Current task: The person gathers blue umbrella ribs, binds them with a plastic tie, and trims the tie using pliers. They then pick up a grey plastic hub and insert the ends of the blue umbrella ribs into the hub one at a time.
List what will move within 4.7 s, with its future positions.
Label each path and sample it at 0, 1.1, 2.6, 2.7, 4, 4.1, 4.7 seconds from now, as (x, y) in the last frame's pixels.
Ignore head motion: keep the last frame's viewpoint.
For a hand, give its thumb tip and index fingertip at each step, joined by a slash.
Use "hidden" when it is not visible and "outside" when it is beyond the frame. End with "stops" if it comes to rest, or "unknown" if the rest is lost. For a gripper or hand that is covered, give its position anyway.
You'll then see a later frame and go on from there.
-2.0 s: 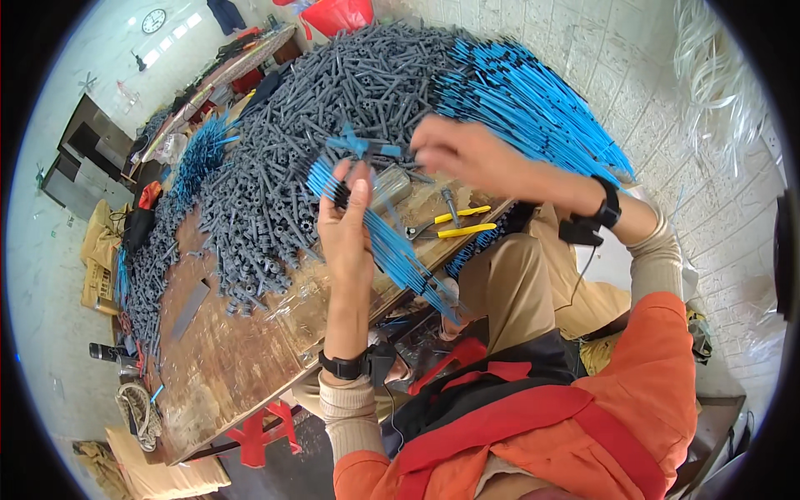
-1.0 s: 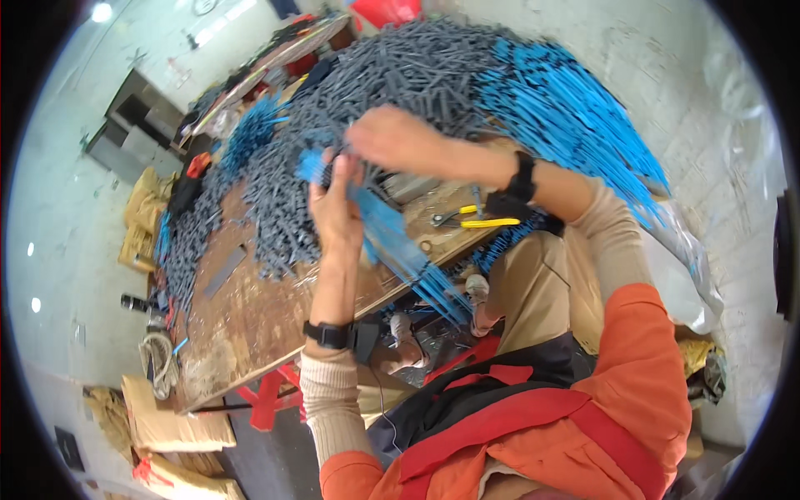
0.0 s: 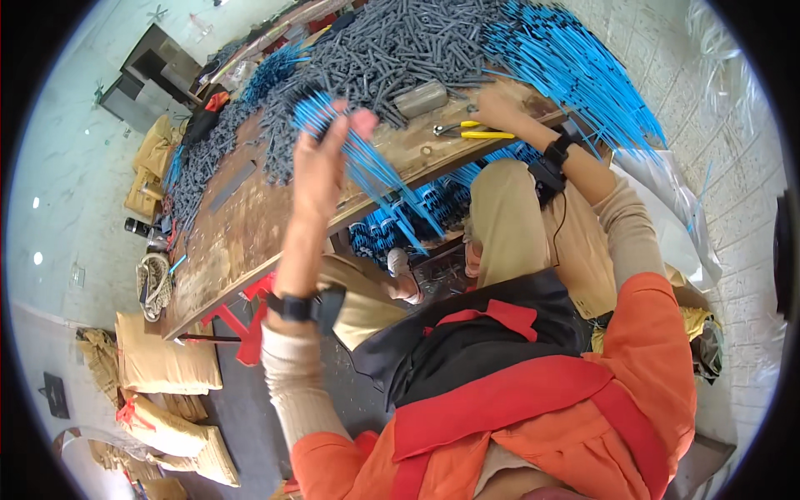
bundle of blue umbrella ribs: (362, 160) (403, 227) (408, 244) (408, 245) (416, 245) stops
left hand: (344, 124)/(349, 111) (411, 221)/(416, 210) (416, 241)/(423, 235) (416, 241)/(424, 235) (425, 243)/(434, 236) stops
right hand: (477, 112)/(486, 107) (419, 90)/(417, 88) (431, 210)/(403, 203) (431, 210)/(404, 203) (427, 212)/(411, 206) (428, 212)/(411, 205) (425, 211)/(402, 208)

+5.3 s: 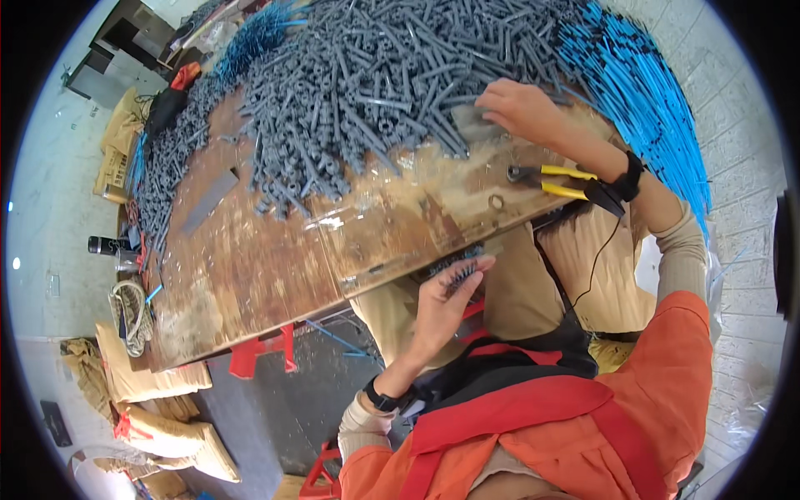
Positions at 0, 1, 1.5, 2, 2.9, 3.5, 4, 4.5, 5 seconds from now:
bundle of blue umbrella ribs: (458, 271) (434, 246) (429, 247) stops
thin metal wire: hidden (461, 217) (440, 221) (445, 224) (426, 230) stops
left hand: (478, 280)/(485, 266) (456, 261)/(461, 242) (451, 261)/(459, 243) (451, 263)/(459, 243) (443, 260)/(449, 242) (446, 261)/(452, 242) (448, 260)/(453, 240) (446, 262)/(452, 243) (449, 263)/(458, 247)
right hand: (488, 115)/(485, 109) (500, 225)/(478, 214) (489, 230)/(452, 216) (489, 219)/(455, 213) (477, 215)/(439, 219) (477, 215)/(441, 219) (472, 223)/(437, 217) (466, 227)/(435, 219) (460, 218)/(438, 218)

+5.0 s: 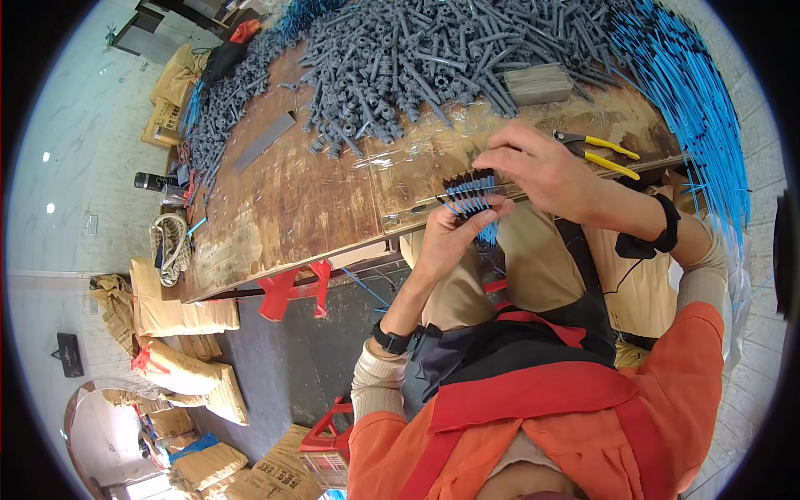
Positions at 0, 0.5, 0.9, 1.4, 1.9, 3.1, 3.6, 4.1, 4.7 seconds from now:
bundle of blue umbrella ribs: (472, 197) (473, 195) (473, 193) (474, 193) (470, 192) (470, 194) (470, 194) (479, 184) (475, 223)
left hand: (491, 213)/(501, 199) (491, 212)/(502, 198) (491, 210)/(499, 194) (492, 209)/(501, 194) (488, 204)/(495, 188) (489, 208)/(499, 189) (489, 209)/(497, 191) (479, 104)/(477, 73) (486, 243)/(498, 226)
right hand: (505, 166)/(483, 160) (507, 164)/(485, 158) (510, 174)/(480, 157) (505, 182)/(479, 159) (527, 167)/(506, 143) (541, 181)/(511, 154) (522, 169)/(497, 148) (495, 146)/(447, 180) (503, 215)/(479, 217)

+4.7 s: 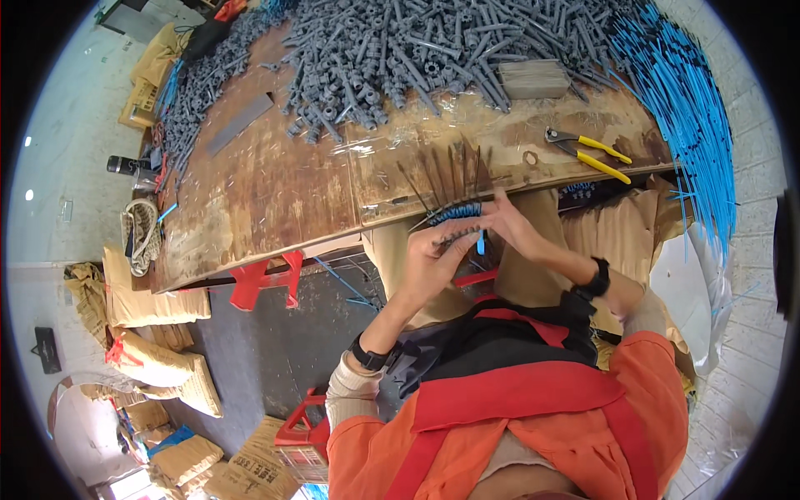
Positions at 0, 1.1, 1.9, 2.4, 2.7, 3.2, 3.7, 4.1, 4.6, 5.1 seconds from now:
bundle of blue umbrella ribs: (460, 217) (453, 193) (463, 201) (469, 204) (465, 204) (459, 211) (458, 212) (461, 213) (463, 210) (460, 202)
thin metal wire: hidden hidden hidden hidden hidden (487, 261) (488, 261) (489, 253) (493, 245) hidden
thin metal wire: hidden hidden hidden (338, 137) (430, 106) (457, 143) (452, 141) (444, 145) (449, 142) (455, 152)
left hand: (472, 240)/(486, 222) (468, 217)/(466, 174) (455, 220)/(479, 182) (457, 223)/(480, 182) (457, 225)/(476, 185) (446, 211)/(472, 184) (440, 214)/(475, 177) (442, 212)/(482, 173) (447, 213)/(488, 174) (468, 220)/(477, 182)
right hand: (489, 211)/(463, 211) (453, 232)/(439, 222) (402, 143)/(401, 137) (366, 139)/(361, 132) (461, 117)/(452, 111) (494, 157)/(471, 140) (482, 150)/(463, 136) (469, 153)/(448, 140) (480, 145)/(467, 134) (445, 218)/(438, 189)

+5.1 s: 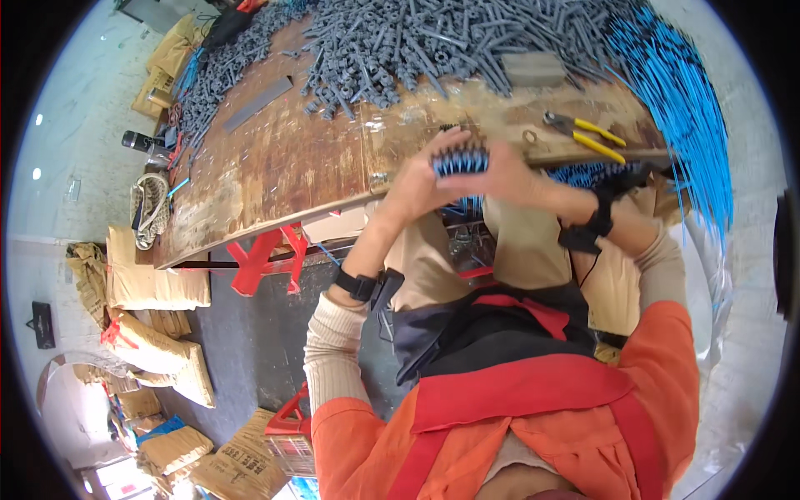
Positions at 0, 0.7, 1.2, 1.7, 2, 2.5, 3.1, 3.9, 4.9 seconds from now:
bundle of blue umbrella ribs: (460, 169) (476, 190) (469, 184) (470, 180) (468, 182) (467, 179) (465, 179) (465, 182) (452, 182)
grey plastic hub: hidden hidden (393, 88) (412, 124) (422, 128) (427, 129) (427, 126) (430, 124) (413, 125)
thin metal wire: (457, 129) (465, 143) (462, 149) (464, 132) (464, 132) (461, 131) (458, 131) (447, 125) hidden
left hand: (468, 189)/(476, 153) (465, 210)/(466, 181) (391, 93)/(390, 79) (405, 126)/(406, 107) (411, 132)/(417, 116) (412, 134)/(418, 119) (434, 140)/(416, 116) (431, 139)/(417, 116) (400, 130)/(404, 113)
right hand: (446, 180)/(440, 155) (459, 192)/(452, 184) (454, 184)/(446, 179) (452, 181)/(443, 174) (451, 181)/(441, 173) (449, 179)/(438, 169) (447, 179)/(439, 174) (462, 169)/(459, 158) (445, 161)/(436, 161)

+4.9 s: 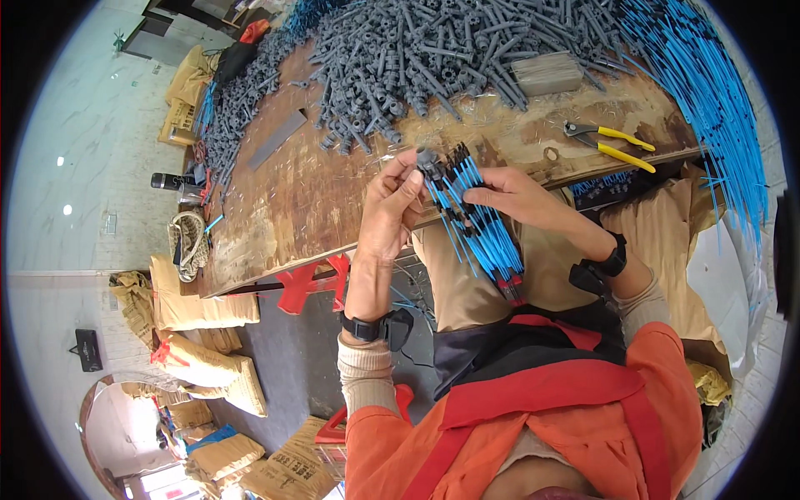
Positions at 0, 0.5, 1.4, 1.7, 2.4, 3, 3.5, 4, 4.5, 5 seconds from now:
bundle of blue umbrella ribs: (475, 217) (469, 222) (468, 217) (466, 220) (470, 223) (459, 236) (445, 251) (437, 265) (460, 250) (481, 253)
grey plastic hub: (429, 162) (421, 170) (411, 167) (410, 173) (427, 171) (406, 189) (390, 220) (386, 244) (406, 229) (442, 229)
left hand: (416, 171)/(419, 150) (419, 163)/(428, 142) (431, 176)/(412, 166) (425, 185)/(415, 176) (427, 178)/(439, 164) (416, 194)/(423, 175) (407, 221)/(407, 212) (414, 246)/(403, 226) (436, 223)/(427, 221) (466, 230)/(459, 223)
right hand: (467, 195)/(459, 194) (458, 208)/(455, 210) (453, 206)/(454, 201) (453, 208)/(453, 204) (459, 212)/(466, 211) (456, 221)/(459, 218) (438, 241)/(437, 238) (437, 247)/(426, 238) (491, 235)/(491, 219) (606, 141)/(601, 123)

